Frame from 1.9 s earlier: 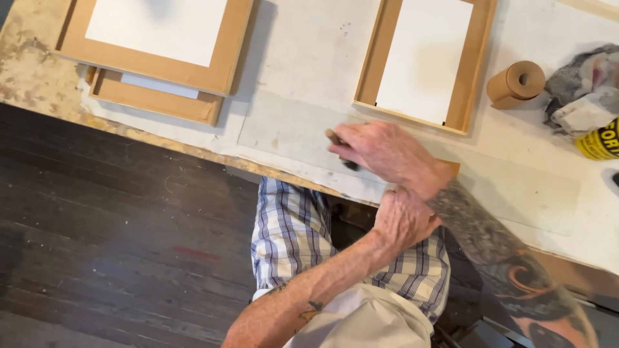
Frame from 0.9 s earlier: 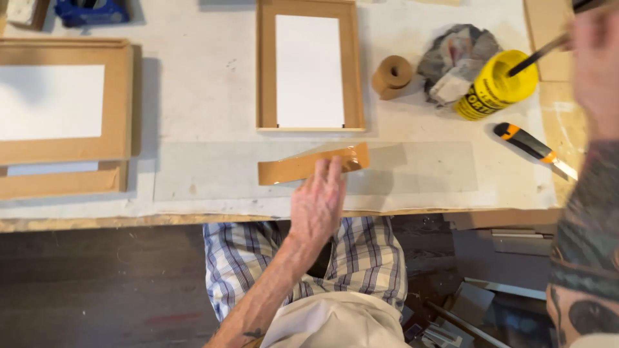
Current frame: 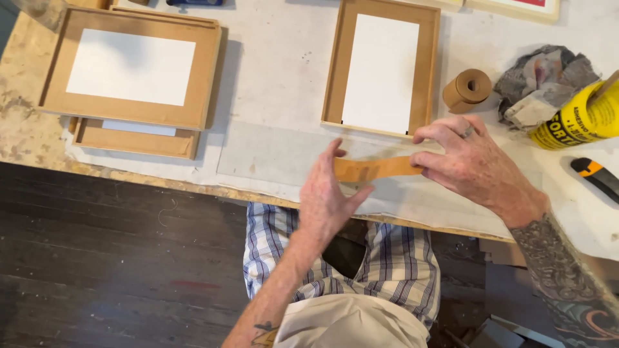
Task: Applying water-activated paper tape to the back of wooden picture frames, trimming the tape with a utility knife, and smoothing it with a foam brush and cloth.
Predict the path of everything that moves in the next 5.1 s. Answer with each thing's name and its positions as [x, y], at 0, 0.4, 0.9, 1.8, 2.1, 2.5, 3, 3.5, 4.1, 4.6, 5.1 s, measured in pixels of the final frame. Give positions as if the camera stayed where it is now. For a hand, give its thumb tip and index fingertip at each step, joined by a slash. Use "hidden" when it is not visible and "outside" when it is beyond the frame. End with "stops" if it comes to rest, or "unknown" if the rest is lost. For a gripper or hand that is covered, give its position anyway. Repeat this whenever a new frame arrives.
brown paper tape strip: [379, 168] [378, 151] [380, 118] stops
left hand: [373, 187]/[339, 142] [327, 158]/[328, 131] [330, 117]/[332, 87] [332, 112]/[336, 91] stops
right hand: [423, 165]/[421, 161] [427, 157]/[430, 149] [423, 133]/[429, 131] [419, 134]/[424, 135] [418, 135]/[425, 135] [427, 133]/[433, 117] [429, 135]/[443, 124] stops

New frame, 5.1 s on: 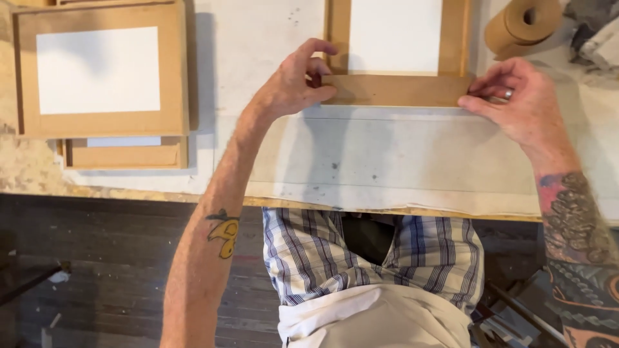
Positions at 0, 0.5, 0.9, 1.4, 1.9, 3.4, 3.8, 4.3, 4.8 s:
left hand: [331, 89]/[334, 57] [330, 91]/[334, 56] [329, 95]/[335, 56] [331, 101]/[338, 62] [325, 108]/[319, 103] [355, 103]/[350, 112] [353, 108]/[351, 110] [408, 102]/[405, 111] [409, 99]/[406, 110]
right hand: [462, 104]/[484, 82] [465, 103]/[486, 82] [464, 104]/[485, 83] [464, 104]/[485, 84] [466, 104]/[487, 83] [381, 108]/[382, 110] [416, 113]/[413, 114] [442, 110]/[444, 110] [436, 111]/[443, 112]

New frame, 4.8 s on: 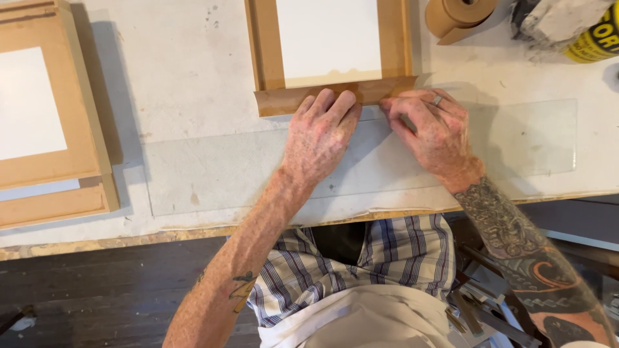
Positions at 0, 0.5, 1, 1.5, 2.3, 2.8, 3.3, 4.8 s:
left hand: [353, 104]/[351, 115] [355, 103]/[352, 117] [300, 128]/[289, 118] [248, 104]/[244, 88] [269, 32]/[251, 14] [243, 32]/[231, 15] [249, 35]/[239, 16] [267, 151]/[262, 105]
right hand: [384, 111]/[390, 114] [385, 109]/[392, 114] [415, 128]/[420, 119] [432, 85]/[428, 62] [410, 23]/[404, 12] [439, 12]/[429, 1] [419, 15]/[401, 4] [338, 149]/[325, 109]

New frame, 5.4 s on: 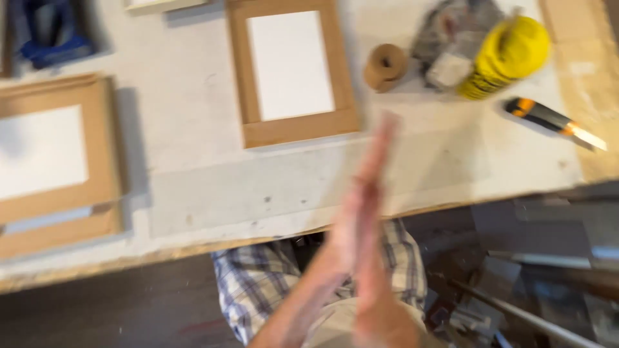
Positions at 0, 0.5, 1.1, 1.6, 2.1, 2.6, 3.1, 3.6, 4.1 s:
black and yellow utility knife: [549, 118] [535, 116] [479, 190] [295, 197] [288, 200] [292, 198] [295, 201] [297, 213] [325, 230]
left hand: [381, 200]/[383, 133] [267, 202]/[258, 188] [248, 157]/[241, 154] [247, 154]/[244, 140] [246, 151]/[238, 144] [247, 153]/[241, 143] [243, 152]/[239, 146] [241, 153]/[237, 147] [237, 151]/[238, 140]
right hand: [387, 305]/[383, 189] [541, 137]/[549, 96] [379, 155]/[381, 142] [242, 173]/[240, 173] [241, 176]/[236, 175] [245, 177]/[239, 175] [246, 182]/[239, 180] [245, 193]/[240, 190] [281, 213]/[281, 204]

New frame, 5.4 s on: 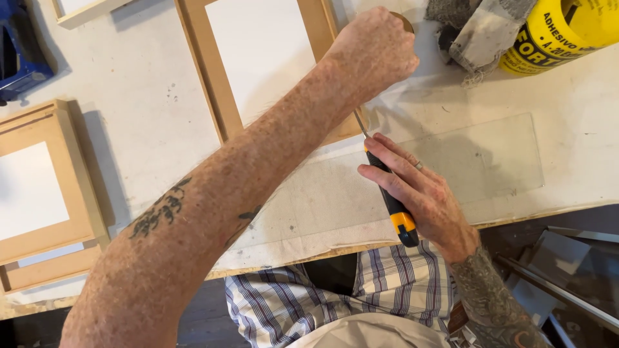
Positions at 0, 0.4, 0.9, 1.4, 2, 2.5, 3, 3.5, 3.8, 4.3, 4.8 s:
brown paper tape strip: [339, 133] [339, 133] [339, 133] [339, 133] [339, 133] [339, 133] [339, 133] [339, 133] [339, 133] [339, 133] [318, 119]
black and yellow utility knife: [389, 189] [385, 184] [377, 186] [382, 206] [387, 208] [383, 197] [385, 214] outside [596, 115] [548, 121] [548, 121]
left hand: [362, 57]/[371, 78] [386, 58]/[385, 74] [381, 55]/[386, 66] [371, 52]/[379, 65] [366, 59]/[381, 63] [372, 56]/[390, 54] [369, 52]/[389, 55] [361, 67]/[367, 81] [243, 157]/[232, 151] [238, 179]/[229, 171] [227, 172]/[218, 171]
right hand: [381, 188]/[362, 168] [370, 178]/[362, 160] [364, 175]/[356, 165] [370, 200]/[362, 187] [373, 198]/[365, 187] [369, 190]/[362, 176] [370, 210]/[362, 191] outside [586, 139]/[593, 93] [339, 138]/[339, 131] [266, 159]/[264, 153]

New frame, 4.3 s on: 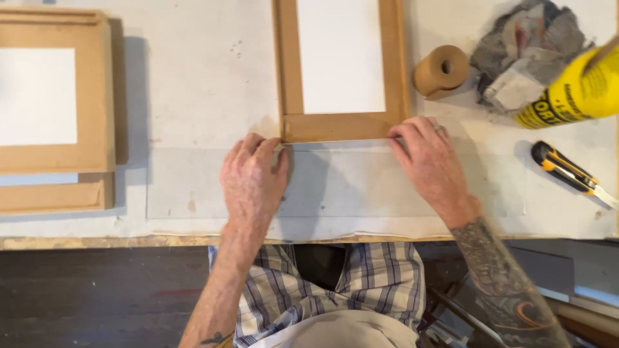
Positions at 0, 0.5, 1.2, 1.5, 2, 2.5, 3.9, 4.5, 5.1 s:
brown paper tape strip: [343, 127] [342, 125] [335, 129] [329, 130] [342, 127] [328, 131] [333, 142] stops
crumpled gray cloth: [527, 56] [527, 56] [527, 56] [527, 56] [527, 56] [527, 56] [510, 66] [595, 1] [517, 297]
left hand: [283, 156]/[279, 146] [279, 147]/[272, 143] [272, 146]/[275, 140] [275, 146]/[272, 141] [270, 144]/[265, 135] [277, 151]/[272, 138] [302, 179]/[294, 159] [479, 154]/[498, 35] [534, 246]/[536, 249]
right hand: [390, 143]/[392, 136] [321, 144]/[322, 138] [381, 148]/[386, 141] [360, 149]/[361, 141] [290, 154]/[290, 139] [385, 152]/[385, 142] [542, 15]/[529, 9] outside outside

